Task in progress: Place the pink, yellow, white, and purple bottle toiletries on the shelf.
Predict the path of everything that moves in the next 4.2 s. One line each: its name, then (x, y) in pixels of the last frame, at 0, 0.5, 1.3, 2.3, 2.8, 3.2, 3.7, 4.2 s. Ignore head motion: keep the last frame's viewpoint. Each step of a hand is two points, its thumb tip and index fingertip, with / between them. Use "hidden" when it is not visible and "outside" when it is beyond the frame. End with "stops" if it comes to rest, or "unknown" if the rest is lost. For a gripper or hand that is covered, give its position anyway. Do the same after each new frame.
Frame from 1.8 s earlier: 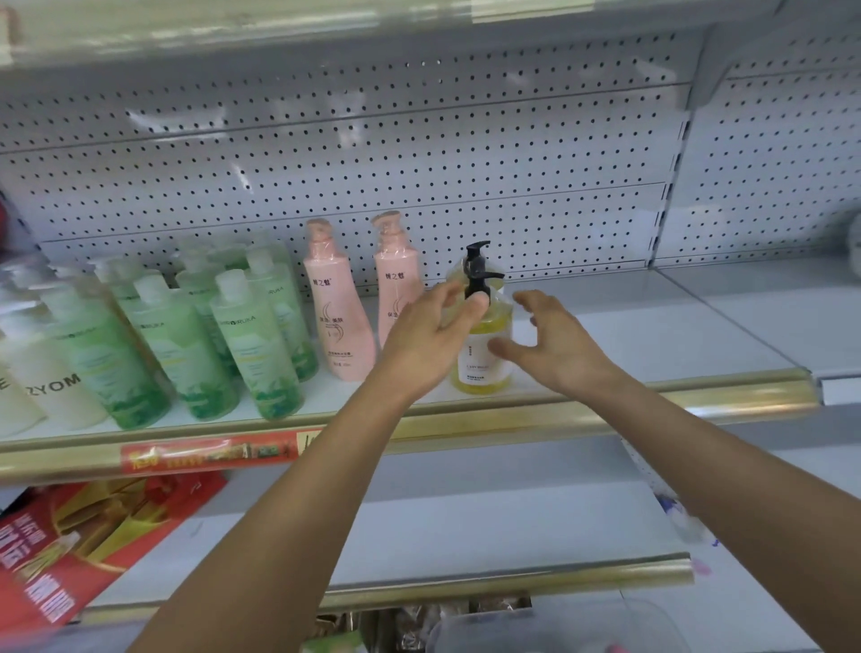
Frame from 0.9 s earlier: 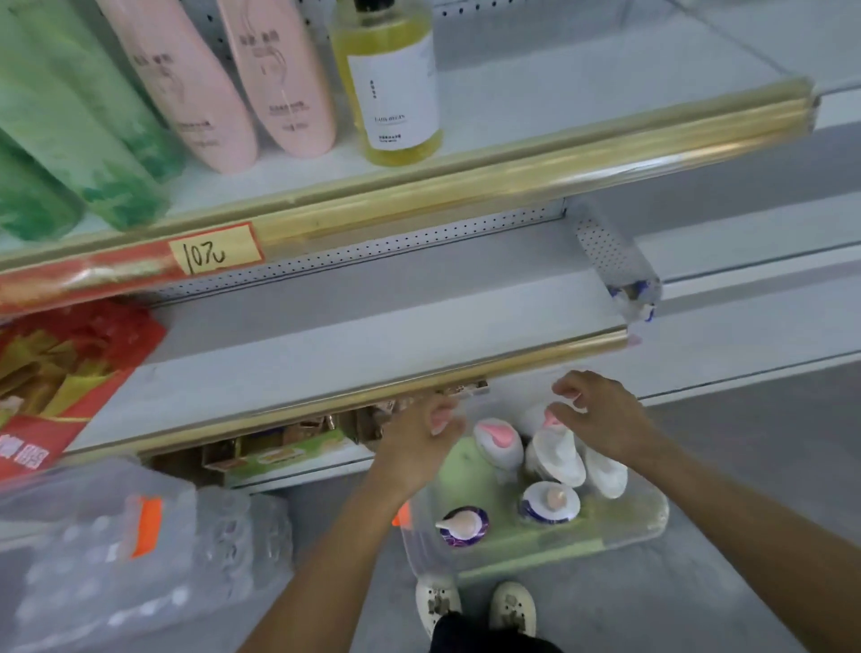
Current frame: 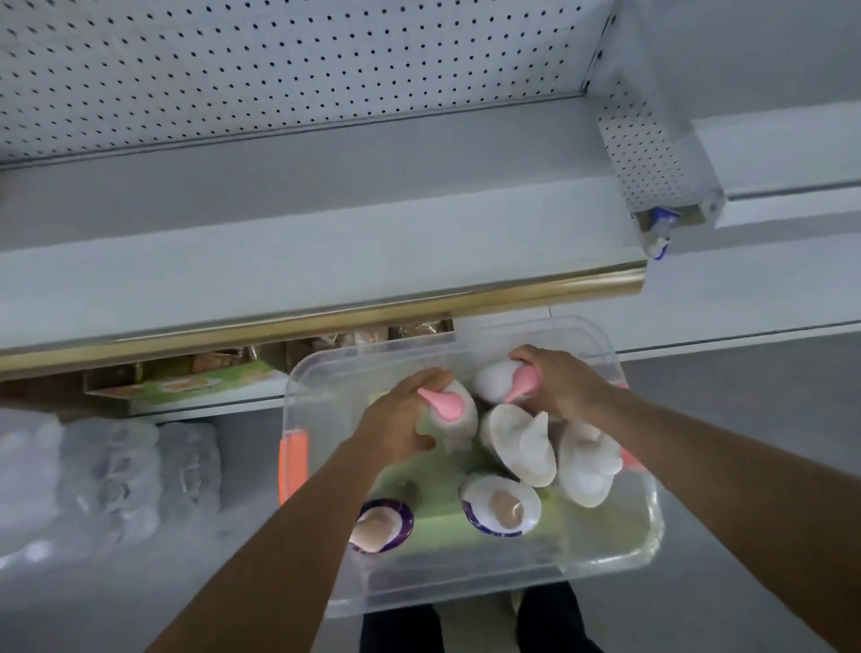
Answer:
white Dove bottle with pink pump: (506, 381) (506, 385) (602, 357) hidden hidden hidden hidden hidden
white Dove bottle with pink pump: (451, 411) (450, 420) (444, 393) hidden hidden hidden hidden hidden
left hand: (433, 445)/(448, 369) (445, 454)/(450, 382) (480, 408)/(423, 351) unknown
right hand: (509, 408)/(510, 356) (505, 413)/(506, 364) (590, 365)/(578, 311) unknown

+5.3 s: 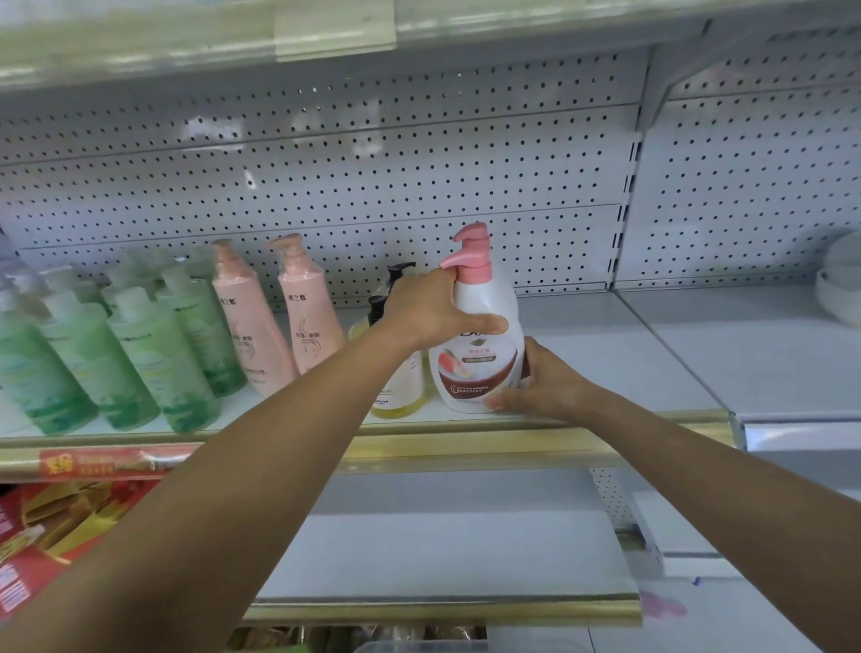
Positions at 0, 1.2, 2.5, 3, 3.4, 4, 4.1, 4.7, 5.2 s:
white Dove bottle with pink pump: (475, 339) (469, 311) stops
Olay bottle with pink flower label: outside outside outside outside outside outside outside (640, 392) (612, 299)
Olay bottle with green leaf label: outside outside outside outside outside outside outside (521, 501) (548, 435)
left hand: (508, 322)/(471, 291) outside outside outside outside (472, 625)/(448, 585) (469, 590)/(449, 566) (545, 391)/(514, 383) (560, 337)/(534, 343)
right hand: (483, 406)/(494, 352) outside outside outside outside (556, 624)/(561, 554) (561, 584)/(562, 534) (641, 278)/(634, 285) (602, 216)/(616, 214)

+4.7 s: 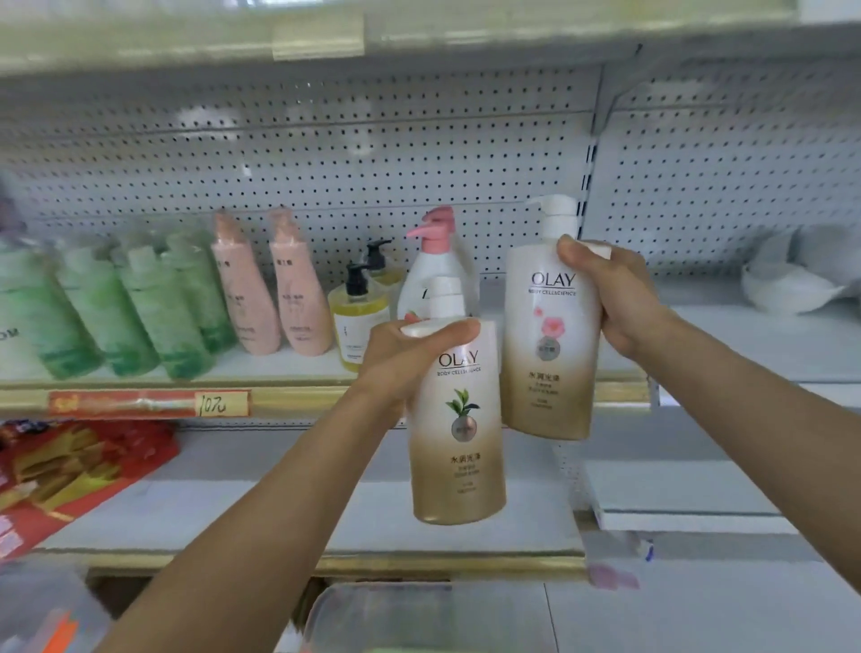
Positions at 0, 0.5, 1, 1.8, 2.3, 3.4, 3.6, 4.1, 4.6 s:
Olay bottle with pink flower label: (552, 334) (548, 270) (545, 282) (529, 262) (545, 215) stops
Olay bottle with green leaf label: (455, 415) (481, 374) (485, 371) (492, 368) (506, 336) (521, 290) (524, 290) (522, 262) (522, 262)
left hand: (476, 329)/(458, 329) (497, 293)/(479, 301) (502, 294)/(482, 303) (504, 295)/(483, 300) (530, 262)/(510, 260) (546, 238)/(509, 223) (535, 272)/(503, 228) (442, 524)/(438, 491) outside
right hand: (556, 245)/(553, 252) (539, 200)/(554, 200) (532, 263)/(552, 237) (525, 301)/(525, 268) (561, 350)/(526, 316) (524, 337)/(529, 298) (542, 334)/(557, 299) (467, 532)/(471, 495) outside

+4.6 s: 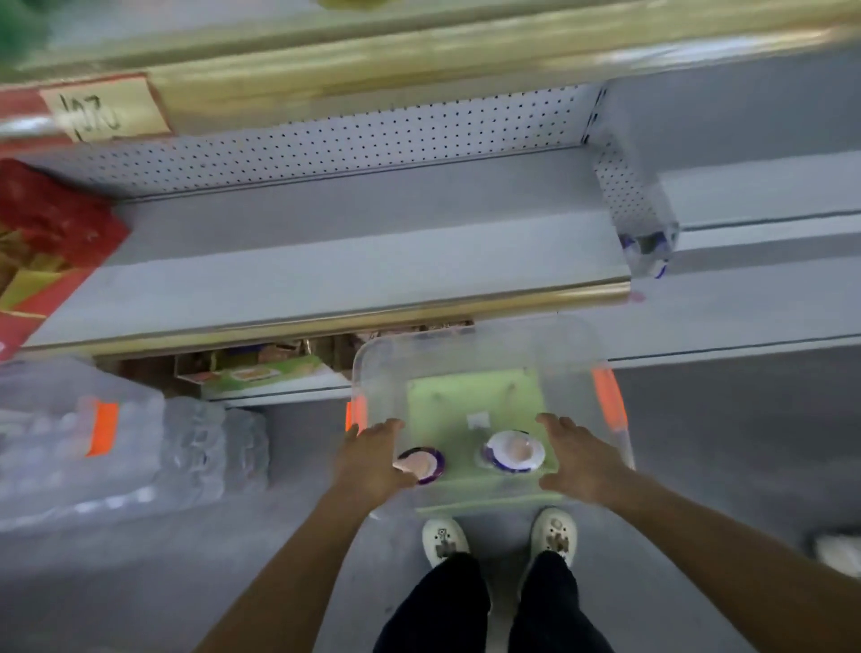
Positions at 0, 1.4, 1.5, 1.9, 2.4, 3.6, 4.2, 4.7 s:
purple and white Lux bottle: (514, 452) (520, 386) (536, 373) (651, 250) outside outside outside outside
magenta Lux pump bottle: (420, 466) (441, 404) (444, 394) (505, 277) outside outside outside hidden
left hand: (419, 470)/(401, 418) (458, 346)/(437, 324) (461, 318)/(452, 311) (535, 110)/(523, 158) outside outside unknown
right hand: (542, 480)/(538, 420) (514, 394)/(519, 335) (532, 359)/(538, 305) (672, 156)/(658, 131) unknown

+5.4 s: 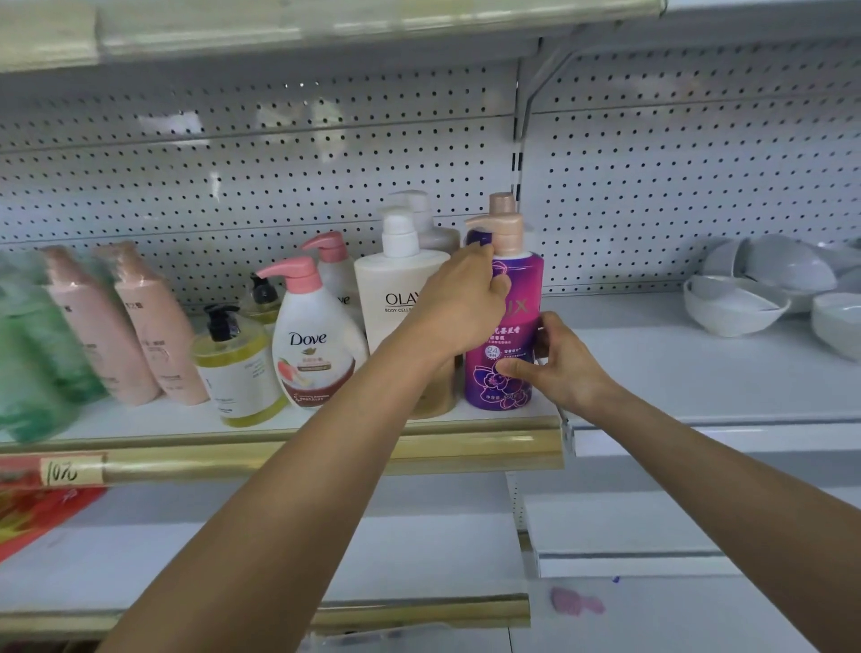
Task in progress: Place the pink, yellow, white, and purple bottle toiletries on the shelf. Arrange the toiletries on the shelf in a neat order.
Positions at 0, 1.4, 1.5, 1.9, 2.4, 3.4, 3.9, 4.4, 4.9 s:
magenta Lux pump bottle: (502, 327) (263, 439) (263, 439) hidden hidden hidden hidden hidden hidden
left hand: (504, 269)/(502, 262) outside outside outside outside outside outside outside outside
right hand: (495, 362)/(519, 327) outside/(17, 519) outside outside outside outside outside outside outside

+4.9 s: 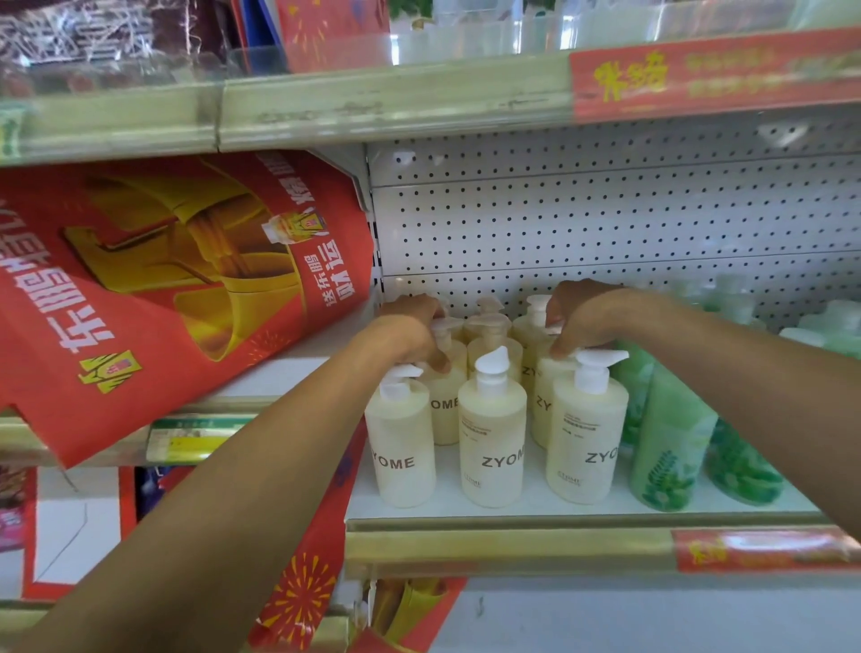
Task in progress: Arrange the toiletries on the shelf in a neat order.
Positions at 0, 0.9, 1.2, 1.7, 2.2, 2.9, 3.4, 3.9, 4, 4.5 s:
cream ZYOME pump bottle: (401, 442) (401, 442) (401, 442) (401, 442) (404, 441) (443, 427) (443, 428) (453, 464) stops
cream ZYOME pump bottle: (492, 436) (492, 436) (492, 436) (492, 436) (492, 441) (501, 426) stops
cream ZYOME pump bottle: (587, 434) (587, 434) (587, 434) (587, 434) (587, 434) (587, 434) (587, 434) (581, 434) (575, 430) (566, 423)
cream ZYOME pump bottle: (445, 385) (445, 384) (444, 383) (441, 334) stops
cream ZYOME pump bottle: (552, 390) (553, 382) (561, 364) stops
left hand: (451, 369)/(445, 324) (450, 369)/(441, 323) (448, 370)/(442, 330) (450, 331)/(435, 296) (403, 445)/(417, 357) (458, 427)/(449, 337) (459, 427)/(447, 335) (505, 416)/(500, 331) (503, 414)/(500, 332) (505, 409)/(496, 322)
right hand: (551, 357)/(555, 326) (546, 346)/(529, 327) (502, 357)/(487, 307) (487, 325)/(477, 296) (500, 438)/(466, 381) (509, 419)/(478, 370) (498, 418)/(462, 358) (585, 441)/(553, 372) (578, 435)/(549, 367) (561, 424)/(535, 344)

